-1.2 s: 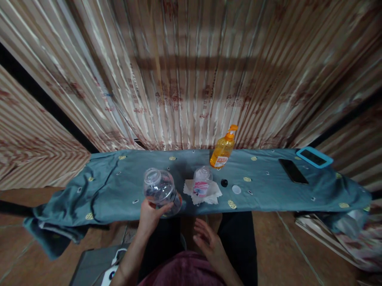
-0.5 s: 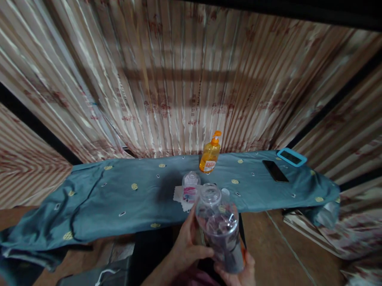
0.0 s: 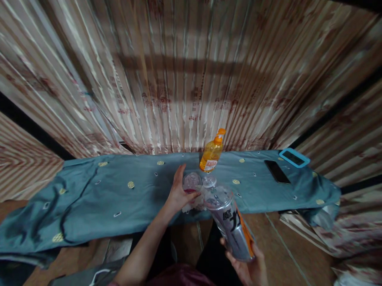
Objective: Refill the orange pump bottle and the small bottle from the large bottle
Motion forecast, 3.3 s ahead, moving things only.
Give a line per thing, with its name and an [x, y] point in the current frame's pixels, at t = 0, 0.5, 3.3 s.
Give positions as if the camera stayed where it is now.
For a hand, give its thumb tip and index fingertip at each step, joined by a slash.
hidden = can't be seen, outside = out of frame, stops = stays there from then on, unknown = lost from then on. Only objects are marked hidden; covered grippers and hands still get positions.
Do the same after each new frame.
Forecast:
left hand: [198, 193]/[187, 166] [202, 192]/[200, 177] [198, 184]/[199, 177]

